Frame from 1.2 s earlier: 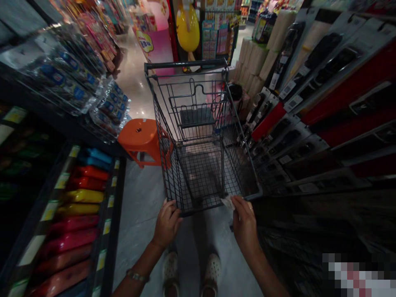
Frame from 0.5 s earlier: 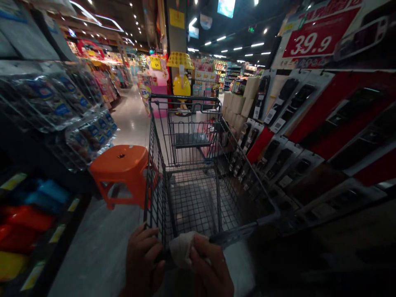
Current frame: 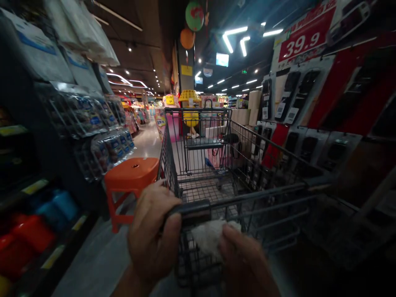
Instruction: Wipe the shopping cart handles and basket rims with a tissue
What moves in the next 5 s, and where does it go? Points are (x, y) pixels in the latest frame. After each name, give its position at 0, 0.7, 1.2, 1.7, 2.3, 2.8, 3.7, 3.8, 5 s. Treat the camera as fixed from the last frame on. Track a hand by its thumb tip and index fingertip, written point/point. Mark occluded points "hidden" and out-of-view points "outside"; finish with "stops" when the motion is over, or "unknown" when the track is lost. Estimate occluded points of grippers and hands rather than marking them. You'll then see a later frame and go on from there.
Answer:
white tissue: (212, 236) (173, 230) (186, 233) (176, 238) (184, 248) (309, 217) (247, 227) (210, 230) (290, 223)
dark wire shopping cart: (210, 181) (221, 233) (216, 245) (207, 235) (204, 226) (212, 215) (219, 215) (221, 217) (218, 231)
left hand: (173, 213)/(184, 209) (131, 239)/(179, 220) (105, 251)/(168, 226) (147, 220)/(157, 223) (110, 224)/(127, 228) (112, 217)/(128, 220) (106, 214)/(128, 222) (113, 215)/(132, 220) (122, 221)/(141, 224)
right hand: (228, 253)/(217, 238) (190, 254)/(184, 230) (200, 249)/(182, 246) (187, 252)/(173, 239) (206, 263)/(183, 254) (306, 226)/(310, 211) (250, 242)/(247, 230) (219, 251)/(209, 234) (285, 232)/(290, 219)

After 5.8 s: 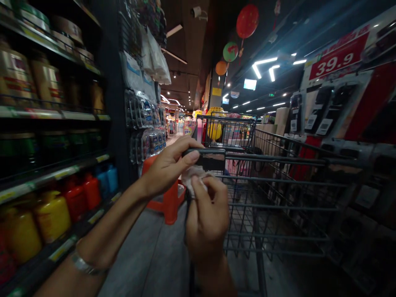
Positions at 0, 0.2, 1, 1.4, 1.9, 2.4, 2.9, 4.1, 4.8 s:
white tissue: (193, 177) (176, 192) (201, 201) (215, 226) (204, 195) (213, 233) (204, 201) (216, 231) (234, 213)
dark wire shopping cart: (247, 177) (244, 176) (239, 180) (241, 180) (240, 182) (242, 183) (239, 183) stops
left hand: (200, 154)/(205, 154) (201, 155)/(206, 158) (186, 212)/(194, 196) (185, 213)/(193, 197) (184, 216)/(193, 196) (183, 218)/(192, 196) (176, 222)/(193, 196) (193, 218)/(195, 197) (193, 217)/(193, 197)
right hand: (201, 195)/(190, 180) (169, 204)/(161, 192) (212, 219)/(200, 203) (227, 233)/(214, 228) (205, 212)/(197, 202) (217, 253)/(206, 249) (203, 219)/(193, 208) (223, 250)/(210, 240) (236, 233)/(224, 224)

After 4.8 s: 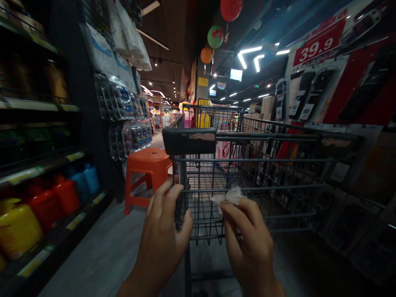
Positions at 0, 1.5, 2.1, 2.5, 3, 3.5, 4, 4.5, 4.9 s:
white tissue: (228, 198) (255, 217) (252, 186) (247, 208) (257, 218) (270, 190) (262, 223) (278, 176) (260, 199)
dark wire shopping cart: (229, 169) (228, 172) (225, 171) (227, 173) (227, 172) (224, 170) (225, 169) (222, 171) (219, 172)
left hand: (185, 207)/(184, 186) (184, 206)/(181, 185) (185, 207)/(180, 186) (186, 208)/(179, 182) (224, 237)/(229, 216) (219, 232)/(228, 214) (214, 235)/(224, 215) (205, 237)/(216, 218) (198, 241)/(208, 221)
right hand: (231, 218)/(218, 210) (271, 238)/(262, 231) (256, 215)/(245, 195) (258, 238)/(241, 216) (259, 233)/(254, 222) (267, 196)/(257, 185) (258, 229)/(250, 222) (278, 187)/(269, 178) (267, 215)/(251, 209)

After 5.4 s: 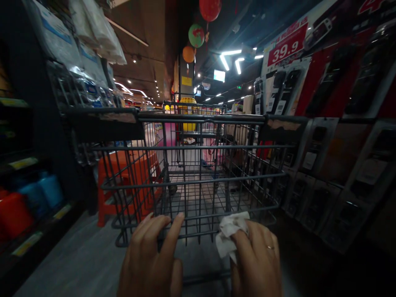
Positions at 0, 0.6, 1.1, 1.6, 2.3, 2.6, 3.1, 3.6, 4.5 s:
white tissue: (231, 231) (244, 184) (236, 220) (299, 181) (247, 214) (252, 232) (283, 170) (269, 194) (291, 167)
dark wire shopping cart: (194, 167) (194, 168) (195, 167) (194, 166) (195, 165) (195, 165) (204, 161) (207, 163) (204, 160)
left hand: (167, 247)/(181, 219) (163, 251)/(176, 220) (164, 250)/(176, 219) (165, 249)/(176, 217) (165, 248)/(176, 216) (164, 249)/(176, 216) (216, 202)/(228, 177) (220, 193)/(228, 172) (220, 198)/(230, 174)
right hand: (246, 249)/(231, 236) (246, 201)/(233, 183) (239, 240)/(225, 224) (292, 212)/(307, 186) (259, 239)/(239, 223) (264, 251)/(247, 236) (289, 181)/(283, 164) (270, 208)/(264, 199) (286, 182)/(277, 178)

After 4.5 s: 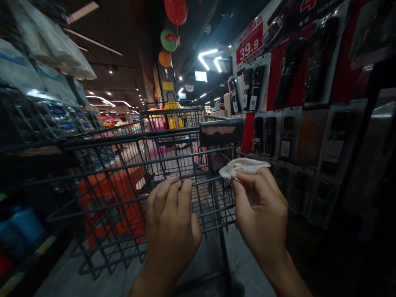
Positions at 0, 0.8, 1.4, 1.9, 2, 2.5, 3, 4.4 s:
white tissue: (241, 168) (251, 220) (248, 204) (253, 189) (246, 184) (247, 192) (246, 228) (210, 232)
dark wire shopping cart: (165, 173) (167, 176) (171, 174) (172, 173) (172, 173) (173, 173) (175, 174) (169, 173)
left hand: (185, 207)/(191, 183) (182, 217)/(192, 188) (178, 245)/(182, 222) (177, 245)/(184, 221) (176, 246)/(182, 221) (178, 247)/(184, 221) (179, 247)/(184, 220) (187, 250)/(192, 217)
right hand: (239, 182)/(229, 181) (250, 230)/(244, 231) (246, 221)/(234, 209) (257, 207)/(246, 195) (249, 200)/(235, 191) (247, 199)/(240, 193) (245, 244)/(235, 233) (212, 247)/(202, 232)

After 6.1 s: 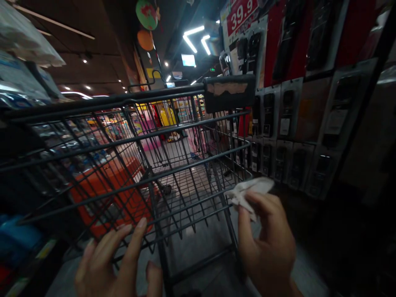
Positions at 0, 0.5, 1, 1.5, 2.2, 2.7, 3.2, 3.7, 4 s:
white tissue: (249, 192) (197, 199) (187, 186) (190, 179) (206, 185) (200, 190) (229, 180) (216, 187) (201, 198)
dark wire shopping cart: (165, 160) (168, 160) (174, 151) (172, 156) (181, 151) (177, 154) (185, 152) (183, 151) (182, 151)
right hand: (243, 208)/(242, 193) (200, 219)/(185, 209) (193, 198)/(180, 196) (196, 189)/(184, 186) (207, 194)/(199, 190) (207, 202)/(195, 199) (237, 182)/(235, 180) (217, 203)/(210, 192) (197, 216)/(188, 204)

